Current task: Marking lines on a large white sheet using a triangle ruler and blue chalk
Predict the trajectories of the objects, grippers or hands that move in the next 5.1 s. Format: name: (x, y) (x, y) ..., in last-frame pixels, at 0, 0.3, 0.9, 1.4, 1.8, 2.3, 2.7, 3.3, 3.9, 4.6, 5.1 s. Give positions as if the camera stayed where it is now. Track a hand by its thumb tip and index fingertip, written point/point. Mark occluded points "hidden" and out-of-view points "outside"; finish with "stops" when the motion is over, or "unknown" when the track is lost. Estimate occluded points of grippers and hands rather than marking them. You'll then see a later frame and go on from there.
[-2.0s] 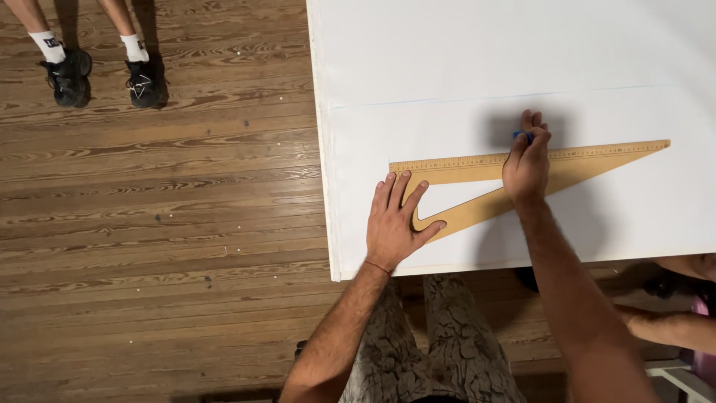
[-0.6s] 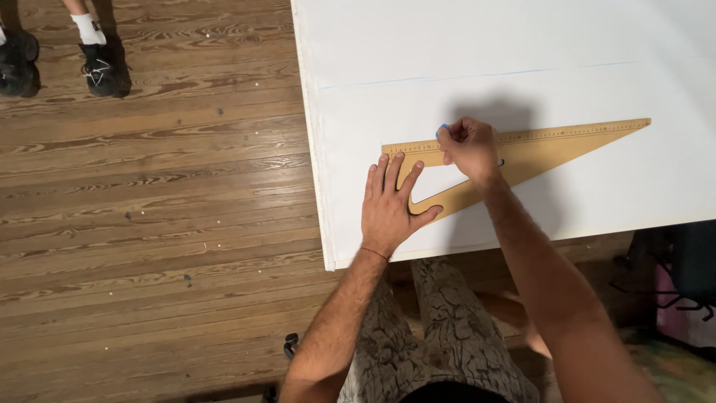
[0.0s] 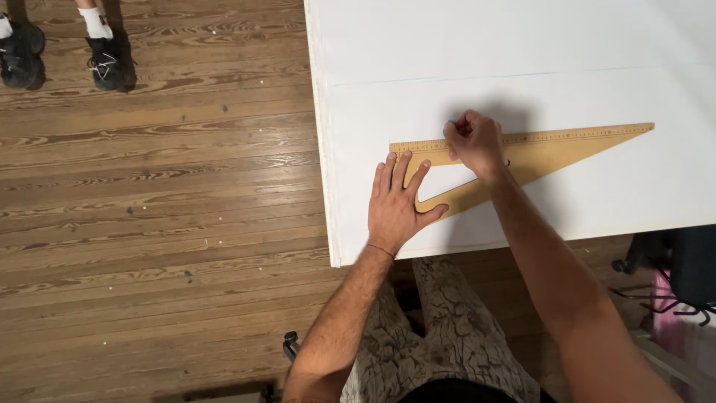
wooden triangle ruler: (496, 166) (495, 167) (497, 174) (551, 167) (569, 161) (565, 159) (563, 159) (559, 159) (563, 157) (559, 158) (567, 160)
blue tailor's chalk: (451, 127) (451, 123) (451, 139) (518, 134) (520, 133) (520, 123) (516, 123) (505, 126) (508, 121) (507, 111) (545, 120)
left hand: (448, 206)/(429, 161) (449, 208)/(429, 165) (451, 211)/(430, 167) (502, 208)/(483, 165) (515, 204)/(497, 159) stops
right hand: (447, 128)/(449, 136) (448, 127)/(451, 136) (455, 132)/(460, 141) (520, 134)/(521, 136) (523, 130)/(524, 131) (523, 120)/(524, 124) (517, 118)/(519, 122) (503, 125)/(505, 130) (506, 122)/(517, 132) (505, 114)/(514, 126) (545, 120)/(551, 126)

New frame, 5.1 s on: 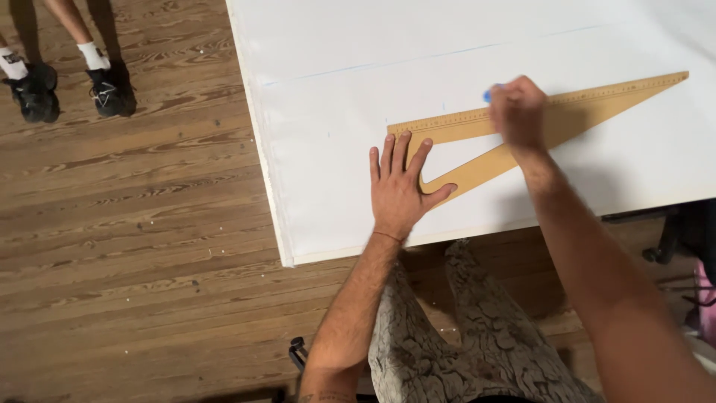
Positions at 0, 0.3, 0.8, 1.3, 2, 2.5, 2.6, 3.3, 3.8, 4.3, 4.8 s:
wooden triangle ruler: (503, 135) (525, 135) (582, 126) (575, 129) (575, 130) (569, 132) (567, 131) (558, 130) (560, 130) (560, 131) (568, 129)
blue tailor's chalk: (490, 96) (516, 108) (562, 96) (553, 101) (554, 97) (510, 97) (509, 96) hidden hidden hidden (583, 88)
left hand: (455, 185)/(428, 141) (476, 186)/(447, 143) (521, 178)/(495, 132) (518, 180)/(491, 133) (520, 180)/(492, 135) (519, 181)/(490, 136) (518, 181)/(490, 136) (513, 177)/(484, 135) (514, 176)/(483, 134) (514, 177)/(484, 135) (519, 177)/(490, 135)
right hand: (490, 95)/(497, 101) (521, 99)/(525, 101) (566, 91)/(568, 94) (560, 96)/(561, 99) (557, 91)/(560, 94) (507, 95)/(509, 98) (506, 96)/(508, 99) (502, 87)/(509, 100) (503, 87)/(511, 99) (503, 73)/(508, 86) (591, 79)/(586, 88)

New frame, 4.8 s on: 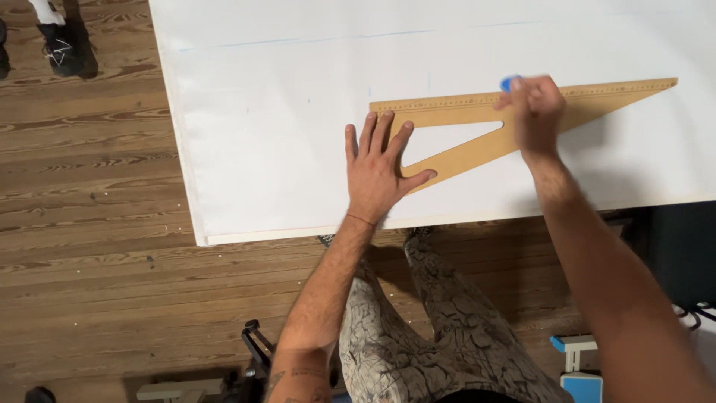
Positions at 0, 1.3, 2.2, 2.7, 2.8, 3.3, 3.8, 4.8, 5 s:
wooden triangle ruler: (484, 125) (557, 115) (547, 120) (547, 117) (547, 118) (546, 117) (550, 116) (627, 111) (628, 111)
blue tailor's chalk: (509, 84) (564, 74) (500, 83) (498, 77) hidden hidden hidden (641, 77) (640, 77)
left hand: (436, 172)/(410, 125) (502, 167)/(477, 116) (498, 168)/(473, 117) (500, 163)/(473, 118) (499, 163)/(473, 119) (499, 163)/(472, 118) (498, 162)/(472, 118) (568, 160)/(543, 113) (569, 161)/(545, 111)
right hand: (515, 76)/(513, 85) (567, 70)/(572, 60) (497, 83)/(501, 80) (494, 78)/(500, 81) (494, 71)/(498, 74) (494, 78)/(498, 81) (493, 64)/(499, 68) (654, 72)/(649, 62) (653, 68)/(648, 70)

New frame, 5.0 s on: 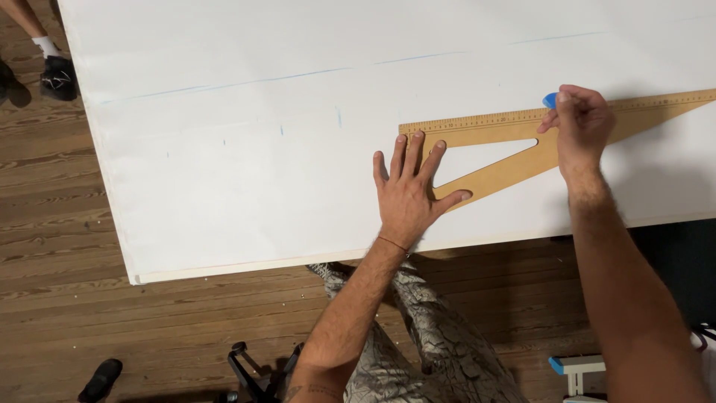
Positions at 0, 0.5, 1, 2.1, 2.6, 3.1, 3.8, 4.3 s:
wooden triangle ruler: (520, 141) (523, 144) (516, 148) (505, 144) (512, 143) (529, 143) (603, 129) (599, 129)
blue tailor's chalk: (553, 101) (556, 92) (476, 106) (472, 94) (474, 104) (540, 130) (601, 119) (612, 88)
left hand: (471, 192)/(442, 143) (474, 195)/(444, 144) (472, 194)/(442, 145) (470, 193)/(438, 142) (469, 194)/(439, 142) (483, 196)/(452, 143) (545, 186)/(514, 130) (545, 185)/(511, 130)
right hand: (563, 91)/(560, 93) (559, 90)/(561, 83) (468, 107)/(470, 109) (471, 95)/(472, 101) (479, 98)/(478, 106) (548, 127)/(546, 122) (609, 118)/(606, 113) (625, 83)/(616, 83)

